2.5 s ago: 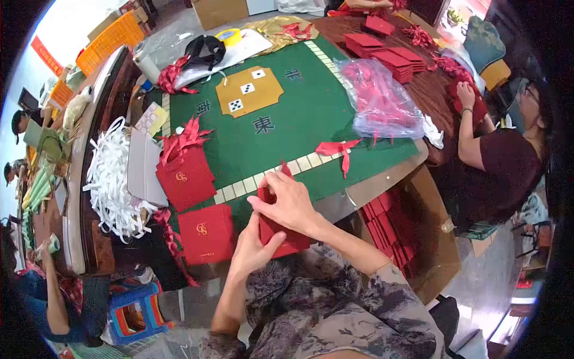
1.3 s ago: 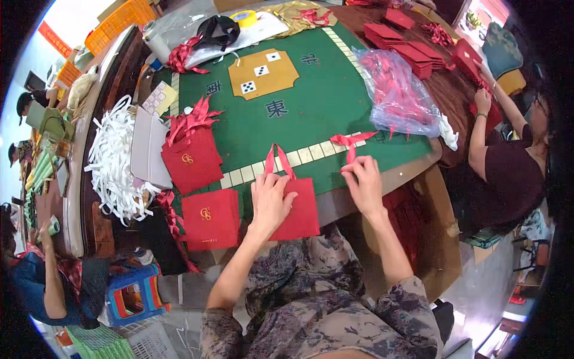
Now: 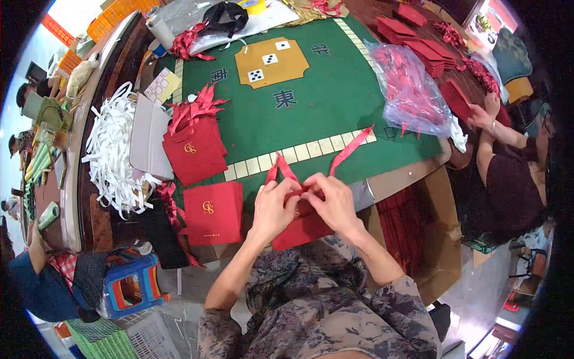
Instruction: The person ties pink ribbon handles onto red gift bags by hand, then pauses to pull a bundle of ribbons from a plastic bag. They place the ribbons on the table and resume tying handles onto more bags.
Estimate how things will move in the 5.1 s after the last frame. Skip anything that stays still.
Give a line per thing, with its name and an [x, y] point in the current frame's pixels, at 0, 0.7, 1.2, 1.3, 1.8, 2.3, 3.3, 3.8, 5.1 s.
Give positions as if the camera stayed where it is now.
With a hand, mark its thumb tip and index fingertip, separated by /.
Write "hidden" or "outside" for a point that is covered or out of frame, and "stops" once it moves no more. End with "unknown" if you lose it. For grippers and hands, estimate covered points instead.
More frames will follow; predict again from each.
red gift bag with gold logo: [300, 220] [292, 215] [290, 213] [293, 212] [292, 211] [295, 217] stops
pink ribbon handle: [343, 156] [343, 156] [324, 194] [325, 193] [307, 190] [296, 201] [295, 201] [292, 207] [300, 211]
left hand: [296, 197]/[295, 189] [298, 200]/[299, 195] [285, 191]/[278, 185] [289, 189]/[282, 182] [262, 196]/[259, 188] [269, 200]/[268, 195] [273, 197]/[271, 194] [280, 207]/[279, 198] [287, 178]/[280, 170]
right hand: [307, 193]/[310, 188] [302, 189]/[303, 189] [336, 153]/[343, 153] [340, 153]/[349, 153] [322, 168]/[319, 162] [285, 202]/[288, 197] [287, 203]/[290, 199] [292, 191]/[296, 188] [297, 177]/[304, 175]

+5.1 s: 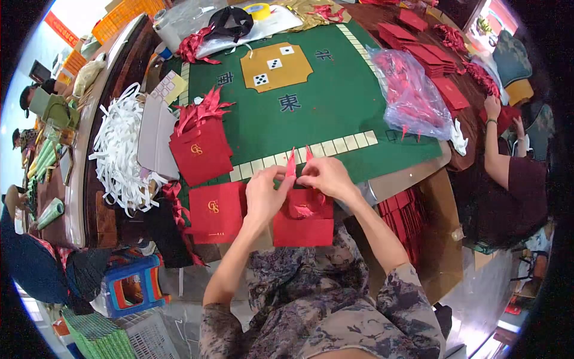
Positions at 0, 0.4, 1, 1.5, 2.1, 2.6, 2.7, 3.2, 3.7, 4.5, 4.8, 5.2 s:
red gift bag with gold logo: [303, 217] [303, 215] [304, 212] [305, 201] [222, 161] [196, 155] stops
pink ribbon handle: [304, 210] [302, 208] [302, 207] [307, 192] [213, 132] hidden hidden hidden hidden hidden hidden hidden
bundle of pink ribbons: [411, 91] [411, 91] [411, 91] [411, 91] [411, 91] [411, 91] [411, 91] [411, 91] [411, 91] [413, 92] [406, 92] [398, 106]
left hand: [291, 179]/[284, 171] [291, 180]/[287, 171] [298, 176]/[296, 172] [298, 211]/[286, 185] [212, 173]/[195, 150] [199, 208]/[182, 195] [206, 205]/[191, 191] [363, 154]/[370, 131] [407, 99]/[400, 93] [400, 120]/[401, 105] [394, 119]/[389, 104] [389, 110]/[369, 88]
right hand: [301, 178]/[307, 176] [306, 174]/[308, 168] [303, 170]/[302, 169] [313, 141]/[312, 145] [249, 160]/[247, 156] [220, 153]/[222, 139] [242, 154]/[240, 144] [407, 149]/[419, 138] [400, 143]/[410, 131] [422, 113]/[432, 112] [409, 113]/[421, 108] [385, 142]/[402, 128]

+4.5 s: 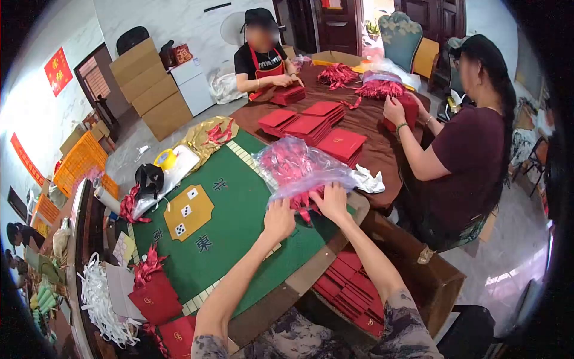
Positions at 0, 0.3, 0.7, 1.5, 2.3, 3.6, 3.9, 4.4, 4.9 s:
clear plastic bag: [302, 171] [300, 173] [289, 187] [280, 181] [277, 177] [278, 188] [278, 190] [282, 202] [311, 202]
bundle of pink ribbons: [300, 174] [297, 177] [286, 200] [282, 213] [279, 212] [271, 245] [265, 248] [236, 254] [230, 254]
left hand: [293, 213]/[288, 198] [290, 213]/[280, 202] [277, 211]/[255, 201] [265, 212]/[253, 198] [271, 200]/[259, 201] [280, 245]/[284, 227] [264, 253]/[267, 232] [226, 255]/[227, 237] [215, 242]/[218, 236]
right hand: [312, 191]/[324, 181] [306, 196]/[314, 182] [287, 240]/[295, 220] [302, 190]/[295, 182] [287, 189]/[292, 178] [283, 192]/[283, 185] [288, 189]/[289, 192] [289, 246]/[282, 232] [335, 224]/[331, 213]

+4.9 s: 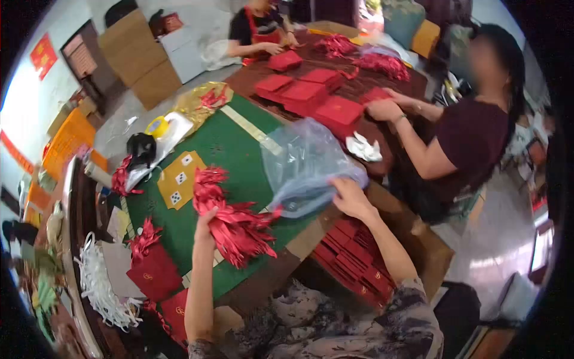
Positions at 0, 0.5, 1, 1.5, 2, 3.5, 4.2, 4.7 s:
clear plastic bag: [311, 167] [328, 170] [421, 235] [366, 227] [351, 229] stops
bundle of pink ribbons: [230, 220] [246, 203] [263, 196] [262, 196] [262, 196] [267, 195] [266, 203] [264, 204]
left hand: [214, 209]/[217, 202] [228, 182]/[232, 177] [255, 175]/[258, 179] [237, 204]/[228, 193] [227, 243]/[220, 229] [262, 181]/[255, 176] [261, 196]/[254, 189] [254, 185]/[255, 190]
right hand: [334, 190]/[331, 178] [352, 182]/[349, 175] [431, 251]/[438, 238] [364, 243]/[365, 228] [334, 245]/[337, 228] [268, 172]/[277, 164] [271, 170]/[276, 161] [267, 189]/[267, 187]

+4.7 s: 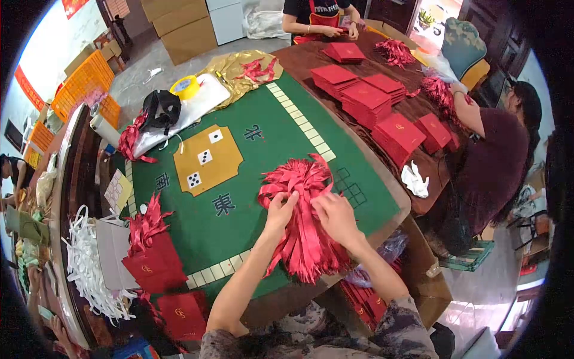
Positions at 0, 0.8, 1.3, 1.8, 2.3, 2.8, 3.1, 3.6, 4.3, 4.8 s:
pink ribbon strip: hidden hidden hidden hidden hidden hidden hidden [308, 193] [316, 179] [354, 179]
left hand: [297, 193]/[296, 197] [298, 197]/[295, 194] [292, 201]/[293, 195] [292, 198]/[291, 191] [287, 196]/[290, 190] [290, 195]/[289, 192] [301, 202]/[298, 196] [297, 194]/[295, 191] [297, 169]/[297, 165] [291, 202]/[282, 195]
right hand: [316, 206]/[316, 202] [315, 211]/[313, 204] [310, 209]/[319, 194] [306, 219]/[305, 211] [315, 214]/[314, 205] [318, 193]/[320, 190] [317, 195]/[319, 190] [320, 195]/[321, 191] [320, 189]/[322, 185] [368, 173]/[365, 172]

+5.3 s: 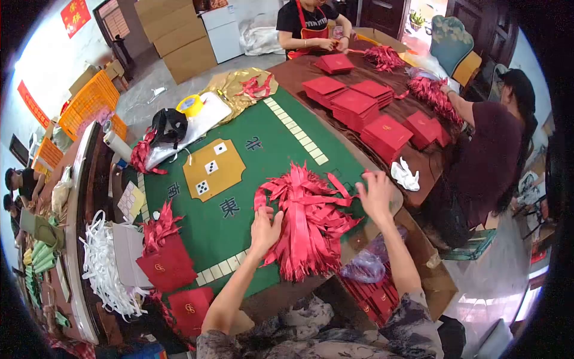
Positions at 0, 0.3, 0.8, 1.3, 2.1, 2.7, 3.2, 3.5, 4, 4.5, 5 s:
bundle of pink ribbons: [305, 220] [305, 218] [305, 197] [310, 206] stops
red gift bag with gold logo: [191, 311] [191, 311] [191, 311] [191, 311] [203, 306] [248, 301] [251, 301] [257, 307] [257, 312] [257, 313] [263, 314]
pink ribbon handle: hidden hidden hidden hidden hidden [304, 237] [293, 261] [289, 277] [289, 274] stops
left hand: [280, 213]/[268, 210] [296, 225]/[286, 221] [304, 227]/[292, 213] [179, 315]/[167, 308] [203, 323]/[185, 319] [247, 299]/[237, 288] [255, 287]/[244, 277] [257, 292]/[247, 283] [252, 296]/[245, 290] [250, 294]/[245, 287] [255, 298]/[253, 293]
right hand: [360, 183]/[367, 176] [290, 214]/[315, 197] [295, 197]/[302, 177] [280, 246]/[272, 236] [227, 309]/[230, 298] [287, 265]/[285, 259] [282, 287]/[278, 284] [269, 304]/[269, 300] [268, 299]/[266, 296] [267, 299]/[267, 295] [266, 294]/[267, 291]

